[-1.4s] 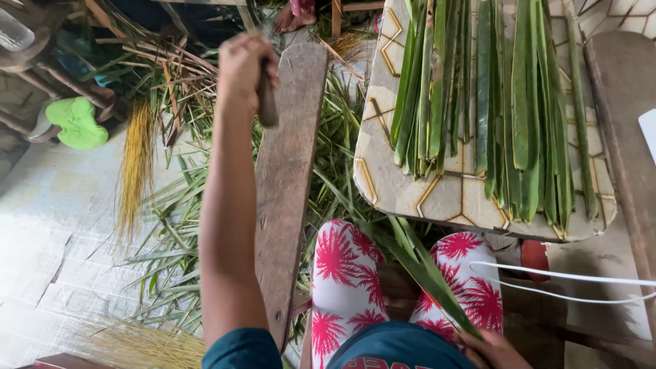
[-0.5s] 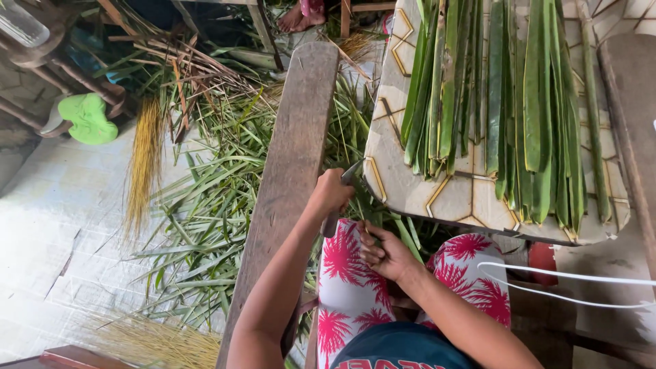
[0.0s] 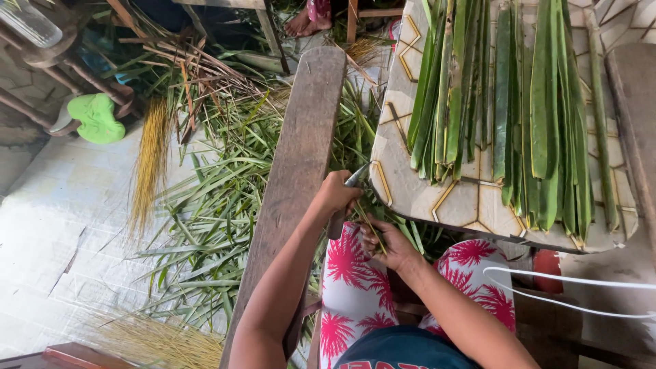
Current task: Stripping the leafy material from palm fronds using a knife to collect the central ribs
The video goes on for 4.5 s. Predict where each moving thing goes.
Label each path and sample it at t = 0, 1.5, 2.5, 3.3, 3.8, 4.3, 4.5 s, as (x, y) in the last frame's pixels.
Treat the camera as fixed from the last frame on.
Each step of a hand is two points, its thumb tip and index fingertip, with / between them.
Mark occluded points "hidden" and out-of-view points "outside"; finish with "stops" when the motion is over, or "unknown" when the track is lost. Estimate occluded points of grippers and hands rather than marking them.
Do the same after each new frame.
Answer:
small knife with dark wooden handle: (342, 200) (351, 202) (355, 214) (344, 211) (335, 205) stops
palm leaflet with thin central rib: (358, 203) (366, 211) (369, 215) (361, 201) (341, 173) (346, 159) (346, 152)
left hand: (360, 195)/(360, 192) (367, 190)/(359, 186) (373, 207)/(369, 201) (339, 180)/(344, 188) (340, 181)/(343, 165) (347, 185)/(351, 172) (348, 185)/(353, 173)
right hand: (367, 215)/(360, 220) (412, 285)/(409, 298) (411, 279)/(416, 262) (431, 266)/(431, 250) (400, 253)/(394, 244) (378, 217)/(374, 213) (371, 205)/(367, 203)

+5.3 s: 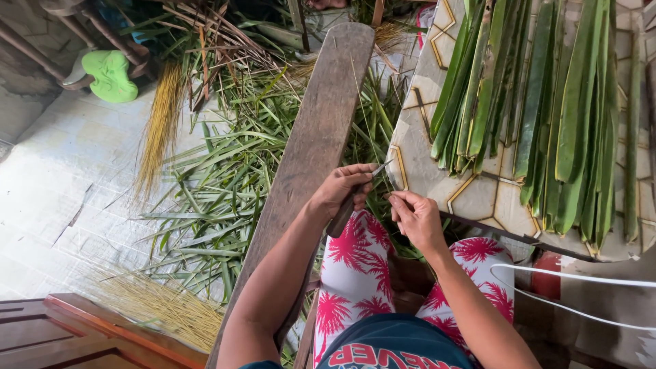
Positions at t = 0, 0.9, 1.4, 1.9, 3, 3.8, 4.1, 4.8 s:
small knife with dark wooden handle: (354, 197) (350, 190) (340, 182) (322, 171) (368, 209) (363, 203) (359, 200) (332, 183)
palm leaflet with thin central rib: (373, 141) (366, 151) (354, 156) (353, 178) (385, 165) (385, 164) (378, 164) (360, 167)
left hand: (370, 175)/(375, 166) (362, 164)/(366, 155) (350, 156)/(353, 145) (328, 145)/(332, 134) (387, 187)/(394, 175) (382, 181)/(387, 172) (376, 176)/(381, 170) (343, 154)/(346, 148)
right hand: (392, 199)/(386, 199) (398, 221)/(392, 220) (413, 247)/(405, 245) (431, 268)/(420, 268) (413, 212)/(409, 208) (404, 207)/(400, 207) (405, 210)/(399, 213) (410, 236)/(403, 238)

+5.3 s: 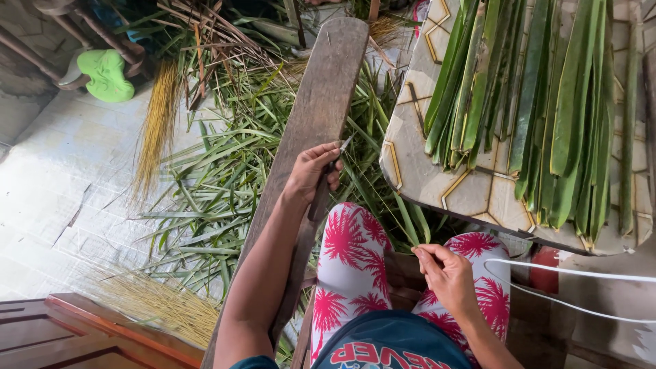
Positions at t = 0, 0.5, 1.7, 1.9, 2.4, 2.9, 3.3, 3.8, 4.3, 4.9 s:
small knife with dark wooden handle: (327, 178) (311, 169) (345, 195) (332, 189) (308, 177) (343, 200) (342, 199) (355, 207) (344, 196) (316, 178)
palm leaflet with thin central rib: (357, 169) (360, 188) (368, 158) (367, 166) (367, 176) (368, 156) (369, 150) (380, 163) (369, 160) (353, 172)
left hand: (339, 153)/(341, 148) (314, 143)/(320, 134) (361, 172)/(367, 163) (348, 161)/(353, 152) (316, 143)/(318, 132) (364, 177)/(372, 171) (363, 175)/(371, 167) (377, 189)/(386, 182) (363, 176)/(371, 170) (328, 150)/(333, 141)
right hand: (419, 255)/(412, 251) (435, 274)/(426, 269) (408, 226)/(401, 225) (409, 233)/(403, 232) (416, 239)/(409, 239) (405, 220)/(397, 218) (409, 219)/(401, 217) (399, 203)/(392, 205) (396, 212)/(389, 214) (403, 240)/(396, 243)

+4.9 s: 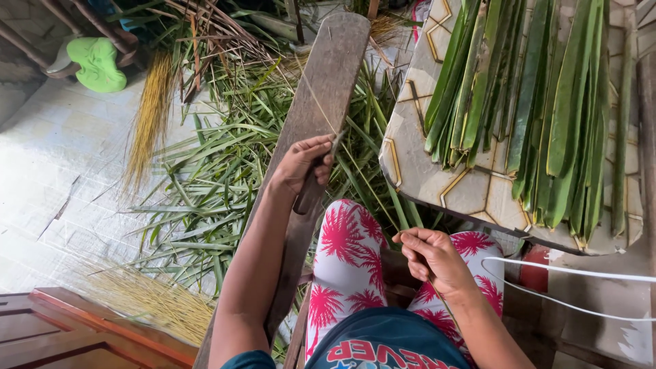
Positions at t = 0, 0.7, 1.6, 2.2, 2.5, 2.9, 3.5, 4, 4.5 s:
small knife with dark wooden handle: (316, 172) (357, 199) (347, 191) (320, 174) (316, 175) (350, 196) (322, 179) (311, 172) (351, 200)
palm leaflet with thin central rib: (354, 167) (369, 128) (360, 133) (344, 144) (352, 133) (360, 127) (345, 142) (357, 158) (353, 127)
left hand: (328, 145)/(333, 136) (378, 180)/(387, 170) (367, 169)/(370, 164) (334, 147)/(336, 141) (327, 147)/(332, 135) (371, 177)/(379, 170) (339, 152)/(344, 144) (319, 138)/(323, 122) (373, 179)/(379, 173)
right hand: (402, 236)/(394, 238) (403, 201)/(397, 196) (397, 206)/(390, 206) (405, 233)/(397, 233) (413, 229)/(404, 228) (407, 211)/(399, 210) (403, 231)/(396, 231) (415, 243)/(407, 245) (407, 217)/(402, 213)

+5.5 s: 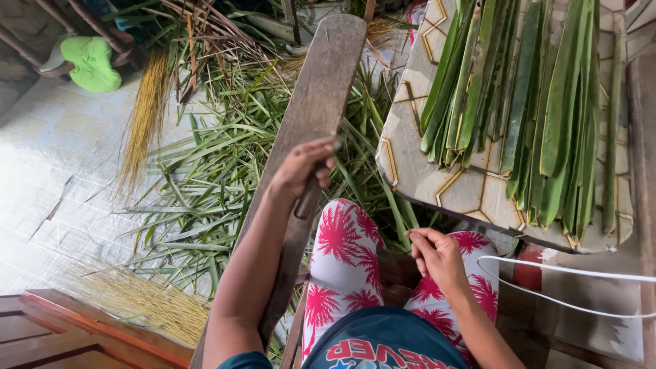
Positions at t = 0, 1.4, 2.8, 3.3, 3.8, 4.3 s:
small knife with dark wooden handle: (316, 178) (307, 172) (353, 207) (356, 205) (343, 190) (319, 177)
palm leaflet with thin central rib: (354, 149) (343, 159) (356, 117) (353, 112) (346, 112) (333, 132)
left hand: (329, 147)/(333, 139) (319, 145)/(327, 129) (375, 187)/(382, 181) (379, 186)/(384, 181) (359, 168)/(364, 163) (331, 149)/(334, 143)
right hand: (414, 236)/(404, 236) (414, 261)/(406, 263) (409, 218)/(403, 215) (404, 213)/(399, 210) (401, 219)/(394, 216) (406, 241)/(398, 239)

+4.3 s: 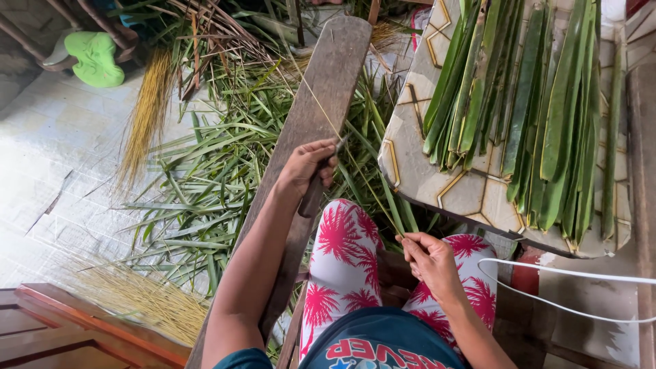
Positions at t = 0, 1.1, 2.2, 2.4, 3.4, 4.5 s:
small knife with dark wooden handle: (320, 175) (329, 185) (367, 207) (365, 206) (327, 177) (354, 204)
palm leaflet with thin central rib: (335, 131) (341, 125) (346, 104) (346, 102) (335, 125) (345, 106)
left hand: (332, 147)/(335, 142) (343, 158)/(347, 151) (389, 187)/(394, 180) (385, 185)/(391, 177) (340, 149)/(343, 141) (375, 182)/(383, 173)
right hand: (404, 240)/(397, 238) (407, 234)/(400, 231) (411, 206)/(409, 198) (409, 207)/(407, 199) (407, 230)/(405, 223) (406, 215)/(404, 208)

